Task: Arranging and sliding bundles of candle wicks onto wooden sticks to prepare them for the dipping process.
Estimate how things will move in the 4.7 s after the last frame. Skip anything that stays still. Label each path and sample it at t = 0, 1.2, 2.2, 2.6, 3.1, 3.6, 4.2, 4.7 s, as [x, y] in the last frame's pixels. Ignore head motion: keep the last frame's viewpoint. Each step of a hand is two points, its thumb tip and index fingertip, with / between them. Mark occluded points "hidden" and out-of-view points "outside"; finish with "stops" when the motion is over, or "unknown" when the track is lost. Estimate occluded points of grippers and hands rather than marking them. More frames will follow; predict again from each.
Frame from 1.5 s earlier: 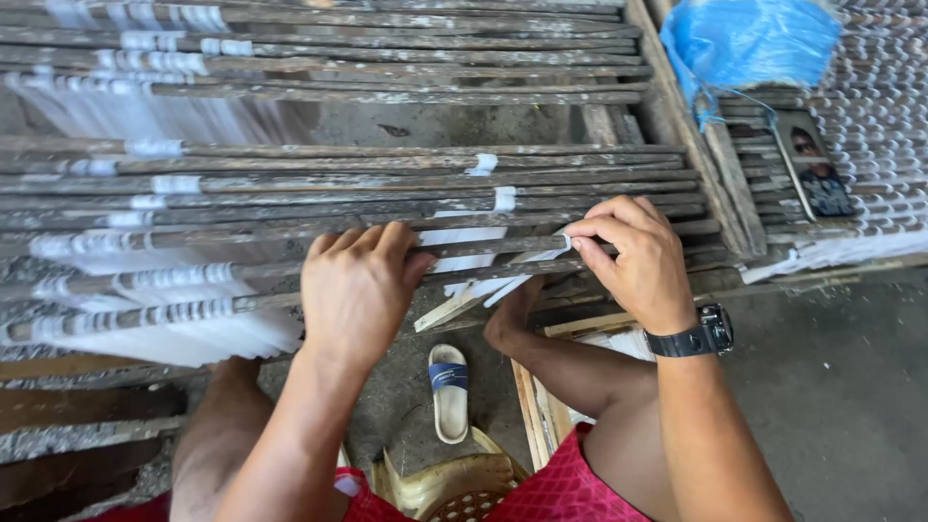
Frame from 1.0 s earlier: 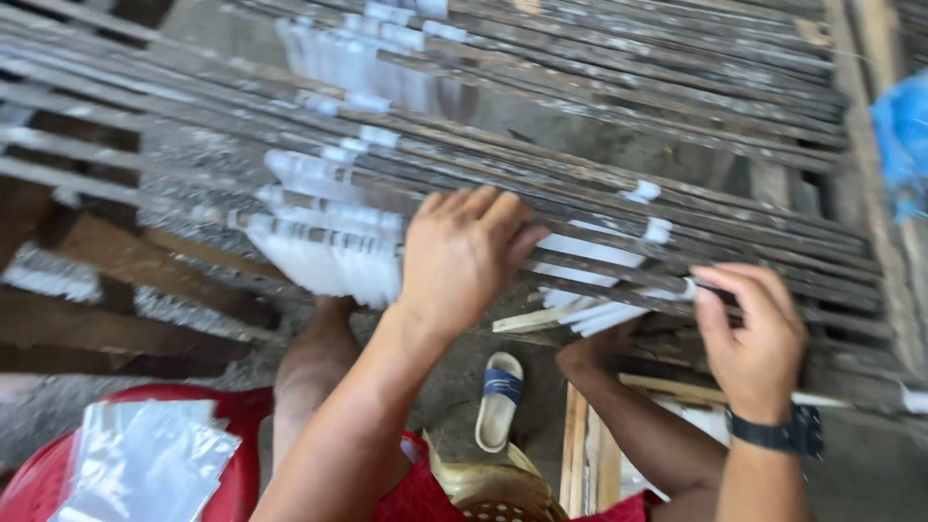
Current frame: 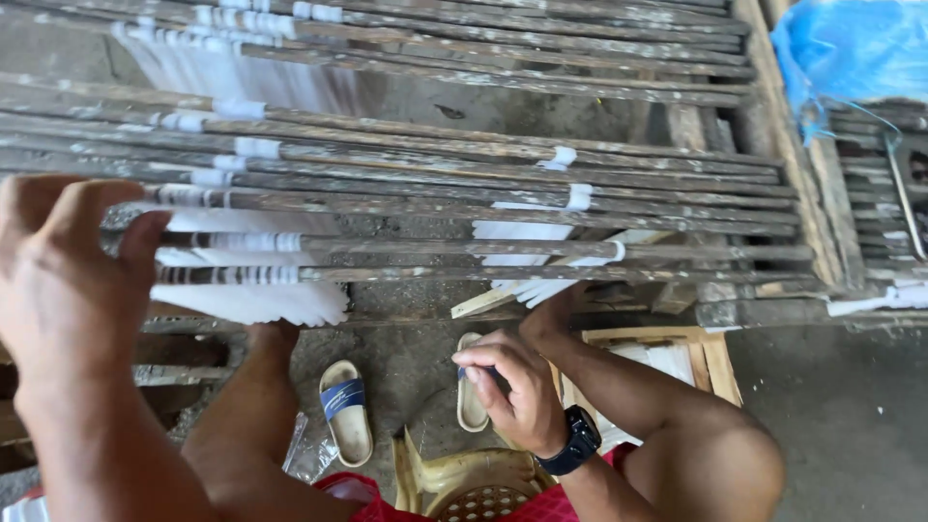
wax-spotted wooden stick with candles: [362, 207] [254, 151] [271, 81] [294, 84] [312, 93] [313, 98] [306, 105] [319, 109]
small bundle of white candles: hidden hidden [238, 161] [252, 161] [281, 159] [285, 159] [340, 150] [327, 187]
left hand: [158, 217]/[137, 191] outside [53, 142]/[17, 121] [77, 134]/[46, 121] [105, 140]/[76, 124] [124, 141]/[89, 128] [138, 147]/[97, 136] [161, 159]/[119, 140]
right hand: [472, 369]/[456, 359] [232, 226]/[242, 184] [230, 181]/[234, 164] [225, 191]/[229, 152] [226, 174]/[238, 158] [247, 172]/[256, 165] [304, 153]/[346, 130] [331, 134]/[362, 127]

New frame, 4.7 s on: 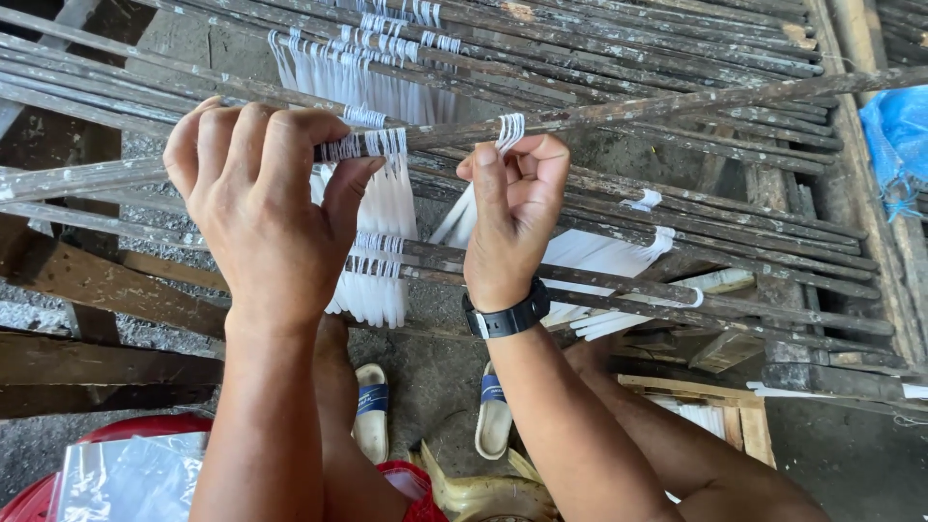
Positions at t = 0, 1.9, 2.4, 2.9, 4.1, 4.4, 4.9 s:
wax-spotted wooden stick with candles: [471, 132] hidden hidden [442, 215] stops
wax-spotted wooden stick with candles: [442, 277] [442, 277] [442, 277] [442, 277] [495, 293] [489, 292] [481, 280]
small bundle of white candles: [471, 200] outside [838, 453] [816, 442] [842, 425] [843, 418] [823, 421]
right hand: [490, 155]/[511, 152] outside outside outside outside outside outside

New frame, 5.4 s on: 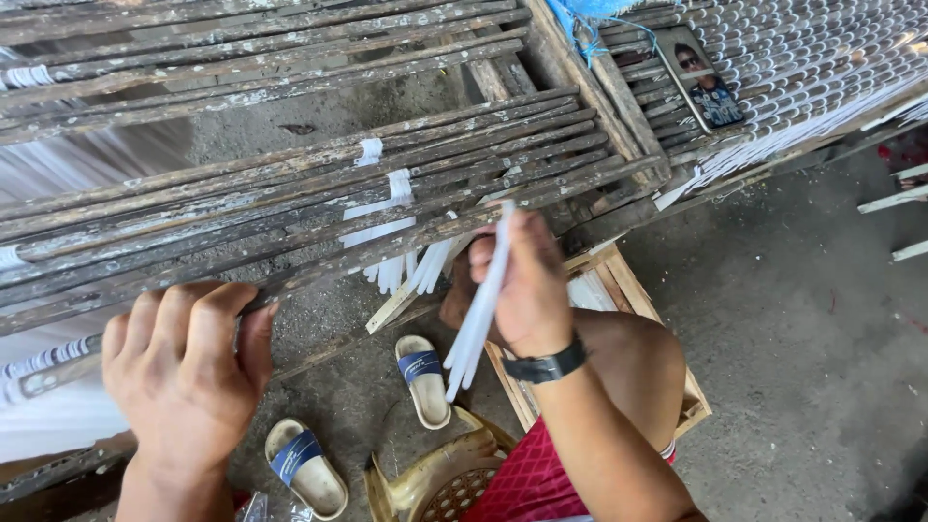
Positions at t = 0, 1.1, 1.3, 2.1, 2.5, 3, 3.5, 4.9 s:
wax-spotted wooden stick with candles: [196, 304] [196, 304] [196, 304] [196, 304] [194, 273] hidden hidden [171, 305]
wax-spotted wooden stick with candles: [254, 300] [210, 335] [154, 358] stops
small bundle of white candles: [483, 304] [427, 283] stops
small bundle of white candles: hidden hidden hidden hidden hidden [181, 349] [184, 362] [323, 320]
left hand: [268, 307]/[246, 299] [304, 313]/[297, 306] [209, 319]/[191, 327] outside outside unknown
right hand: [524, 221]/[504, 223] [420, 329]/[429, 314] [340, 427]/[333, 406] [220, 412]/[202, 400] [153, 349]/[148, 319] [204, 323]/[207, 304] [173, 345]/[161, 327] [358, 270]/[358, 267]

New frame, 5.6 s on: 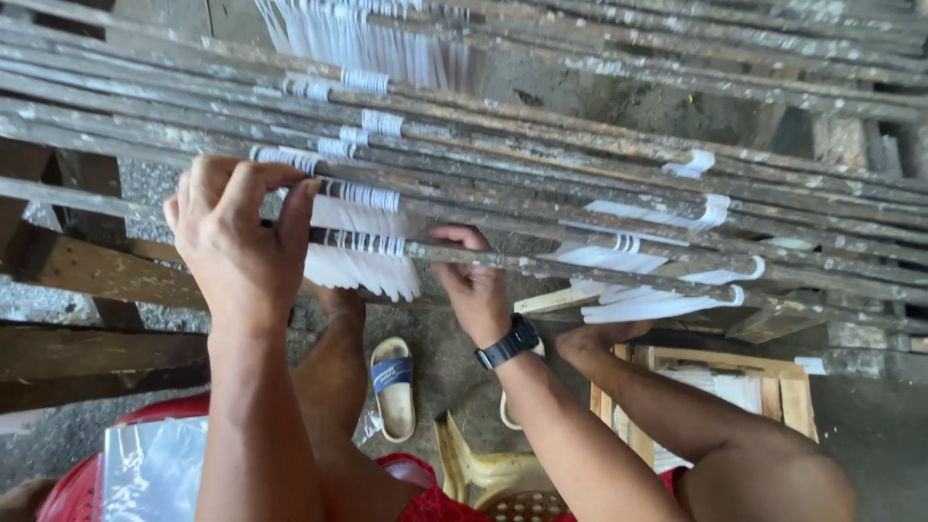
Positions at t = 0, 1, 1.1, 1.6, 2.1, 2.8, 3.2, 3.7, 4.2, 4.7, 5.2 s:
small bundle of white candles: hidden [442, 240] [438, 249] [448, 285] [441, 247] [439, 241] [481, 278] [503, 294] [498, 298] [559, 294] [583, 280]
right hand: [432, 258]/[433, 240] [430, 251]/[431, 238] [425, 247]/[426, 237] [453, 266]/[433, 242] [422, 265]/[423, 242] [404, 238]/[416, 245] [487, 254]/[478, 240] [507, 295]/[490, 279] [502, 295]/[489, 272] [572, 285]/[575, 272] [617, 259]/[624, 249]

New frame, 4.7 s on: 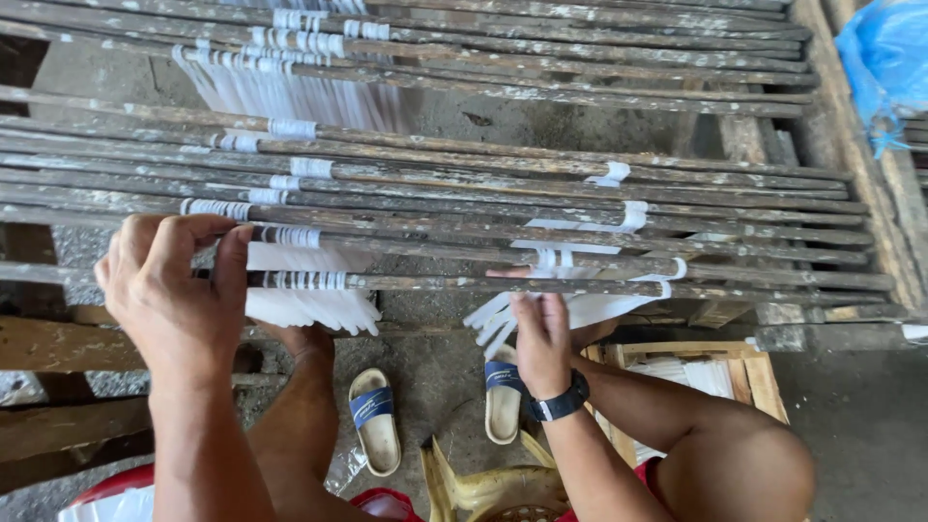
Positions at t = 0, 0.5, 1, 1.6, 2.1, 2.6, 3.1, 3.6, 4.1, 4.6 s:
wax-spotted wooden stick with candles: [384, 246] [388, 242] [388, 235] [393, 241] [358, 235] stops
small bundle of white candles: [544, 283] [544, 283] [572, 263] [621, 284] [606, 281] stops
small bundle of white candles: [508, 307] [515, 294] [581, 273] [614, 291] [601, 287] stops
small bundle of white candles: hidden hidden hidden hidden hidden hidden hidden hidden [342, 299] [366, 316]
left hand: [245, 222]/[222, 229] [242, 219]/[222, 224] [243, 214]/[223, 216] [211, 221]/[187, 220] [209, 218]/[197, 218] [275, 223]/[237, 219] [131, 231]/[130, 240] [159, 222]/[159, 253] stops
right hand: [518, 297]/[520, 285] [544, 271]/[548, 261] [621, 259]/[628, 246] [709, 263]/[702, 256] [691, 253]/[684, 243] [689, 254]/[683, 244] [721, 260]/[718, 251] [447, 345]/[439, 335] [340, 296]/[346, 278] [341, 296]/[349, 277]

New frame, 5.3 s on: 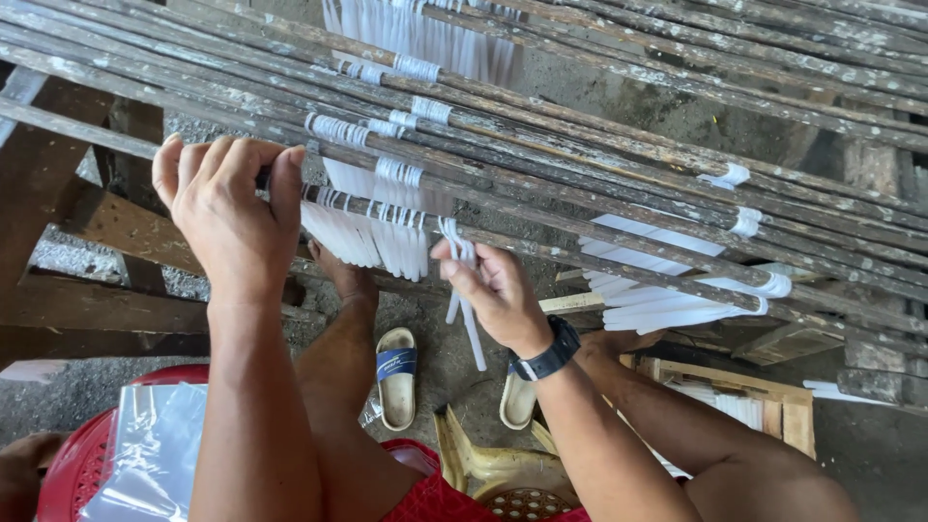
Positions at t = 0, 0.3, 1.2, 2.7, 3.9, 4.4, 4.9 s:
wax-spotted wooden stick with candles: [478, 235] [473, 236] [473, 235] [465, 237] [453, 234] hidden hidden
small bundle of white candles: [463, 290] [543, 290] [588, 277] [588, 277] [672, 321] [665, 306] [677, 307]
small bundle of white candles: hidden hidden [414, 250] [500, 298] [663, 314] [649, 302] [667, 301]
right hand: [454, 270]/[442, 263] [574, 283]/[570, 281] [423, 266]/[438, 241] [533, 276]/[521, 271] [718, 296]/[719, 282] [784, 309]/[803, 300] [747, 291]/[746, 280]

